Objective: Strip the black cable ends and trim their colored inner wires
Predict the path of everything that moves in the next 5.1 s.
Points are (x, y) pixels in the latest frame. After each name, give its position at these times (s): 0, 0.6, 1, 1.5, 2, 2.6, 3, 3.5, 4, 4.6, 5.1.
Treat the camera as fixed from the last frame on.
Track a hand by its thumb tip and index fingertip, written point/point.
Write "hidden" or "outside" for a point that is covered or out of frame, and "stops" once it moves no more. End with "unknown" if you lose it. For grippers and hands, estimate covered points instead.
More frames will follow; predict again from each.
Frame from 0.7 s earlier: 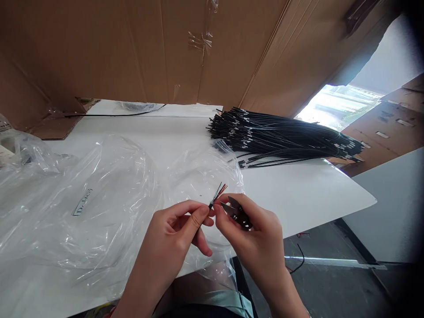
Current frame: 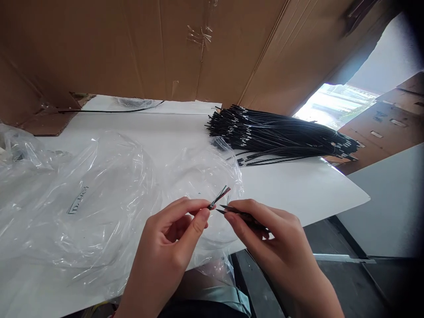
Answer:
black cable with exposed colored wires: (211, 207) (212, 210) (212, 211) (213, 213) (213, 213) (214, 213) (213, 213) (216, 216) (217, 219) (219, 216) (219, 214)
left hand: (209, 209)/(214, 206) (211, 211)/(218, 204) (210, 212)/(220, 208) (212, 213)/(222, 218) (213, 212)/(222, 218) (212, 213)/(221, 219) (211, 212)/(218, 221) (214, 218)/(219, 234) (219, 219)/(222, 236) (218, 218)/(223, 232) (220, 215)/(225, 228)

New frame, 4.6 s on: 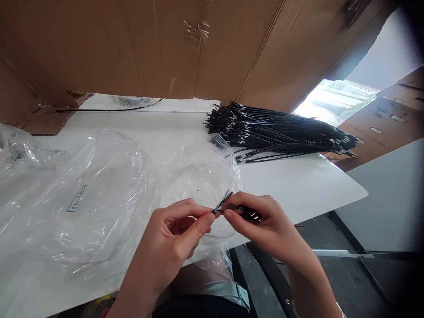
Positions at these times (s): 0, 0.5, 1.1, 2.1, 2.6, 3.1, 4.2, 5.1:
black cable with exposed colored wires: (215, 211) (215, 209) (209, 201) (210, 211) (209, 211) (207, 206) (209, 204) (212, 208)
black thread snips: (244, 212) (237, 210) (235, 208) (240, 215) (235, 214) (234, 213) (236, 218) (232, 216)
left hand: (214, 213)/(219, 226) (216, 210)/(220, 223) (211, 201)/(210, 216) (213, 211)/(213, 226) (211, 212)/(209, 231) (208, 206)/(208, 219) (210, 209)/(217, 213) (212, 206)/(217, 201)
right hand: (222, 211)/(220, 218) (219, 209)/(221, 220) (216, 204)/(219, 212) (223, 215)/(222, 222) (215, 213)/(217, 221) (213, 209)/(213, 213) (221, 212)/(215, 208) (222, 220)/(233, 237)

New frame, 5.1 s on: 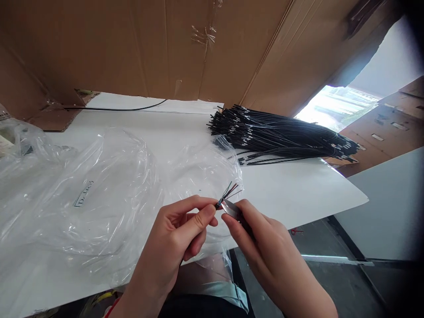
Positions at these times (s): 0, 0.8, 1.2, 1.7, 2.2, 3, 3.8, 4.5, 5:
black cable with exposed colored wires: (217, 206) (218, 215) (220, 219) (220, 217) (218, 213) (224, 211) (221, 207) stops
black thread snips: (237, 215) (242, 220) (243, 223) (239, 222) (235, 220) (257, 226) (245, 215) (238, 213) (232, 212)
left hand: (217, 204)/(223, 200) (218, 212)/(226, 216) (222, 220)/(227, 230) (223, 216)/(222, 231) (225, 217)/(220, 234) (226, 209)/(224, 226) (221, 200)/(221, 229) (220, 204)/(226, 215) (215, 207)/(224, 208)
right hand: (226, 218)/(237, 235) (237, 222)/(245, 235) (233, 225)/(247, 242) (226, 224)/(240, 241) (226, 217)/(227, 231) (233, 214)/(230, 214) (230, 216)/(239, 225) (227, 217)/(242, 232) (224, 218)/(230, 228)

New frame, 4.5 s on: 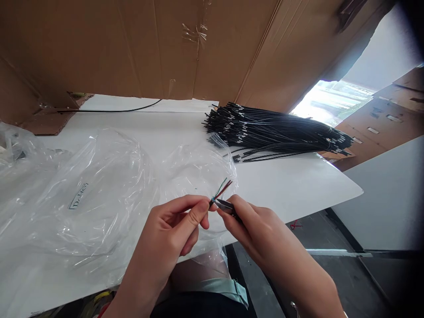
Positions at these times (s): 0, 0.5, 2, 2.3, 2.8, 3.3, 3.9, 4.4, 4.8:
black cable with exposed colored wires: (211, 202) (211, 202) (205, 195) (208, 195) (205, 195) (205, 197) (210, 200) (210, 203) (209, 197)
black thread snips: (230, 208) (224, 208) (246, 189) (239, 184) (244, 190) (236, 187) (251, 219) (243, 204) (235, 207)
left hand: (211, 200)/(217, 211) (207, 204)/(215, 204) (210, 197)/(205, 198) (211, 196)/(208, 194) (206, 198)/(206, 199) (201, 193)/(210, 202) (209, 203)/(217, 198) (207, 206)/(220, 201) (208, 199)/(216, 202)
right hand: (219, 213)/(233, 227) (216, 215)/(222, 224) (218, 189)/(219, 186) (215, 179)/(217, 192) (217, 190)/(218, 192) (214, 186)/(216, 196) (229, 210)/(222, 204) (221, 204)/(228, 220) (217, 202)/(216, 203)

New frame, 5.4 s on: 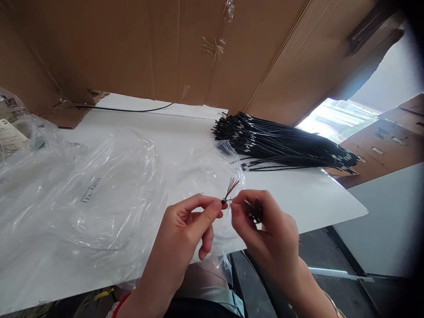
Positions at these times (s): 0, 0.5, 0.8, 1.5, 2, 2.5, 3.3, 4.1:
black thread snips: (254, 211) (242, 220) (239, 218) (235, 213) (234, 202) (258, 198) (255, 219) hidden
left hand: (222, 199)/(228, 209) (225, 206)/(228, 200) (224, 206)/(228, 209) (223, 204)/(228, 213) (221, 194)/(224, 199) (225, 199)/(222, 198) (230, 210)/(227, 212) unknown
right hand: (233, 206)/(235, 209) (228, 221)/(242, 240) (229, 221)/(241, 241) (222, 214)/(228, 234) (224, 203)/(233, 229) (236, 194)/(235, 201) (233, 215)/(231, 210) unknown

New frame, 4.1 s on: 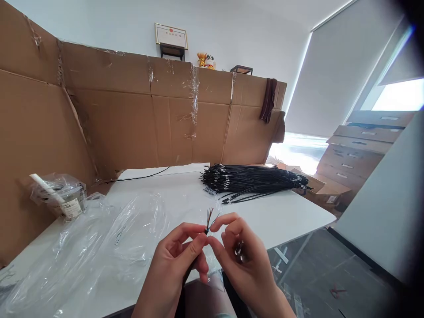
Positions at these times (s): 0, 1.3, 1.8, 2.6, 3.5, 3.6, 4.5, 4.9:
black cable with exposed colored wires: (206, 231) (200, 223) (198, 222) (194, 218) stops
black thread snips: (239, 249) (220, 226) (217, 223) (209, 226) (203, 224) stops
left hand: (207, 230)/(208, 233) (200, 220)/(201, 225) (198, 217)/(200, 223) (195, 217)/(197, 224) (195, 219)/(195, 225) (195, 219)/(195, 227) (195, 215)/(196, 225) (197, 217)/(198, 222)
right hand: (215, 238)/(232, 251) (205, 221)/(212, 227) (202, 220)/(208, 221) (201, 227)/(209, 232) stops

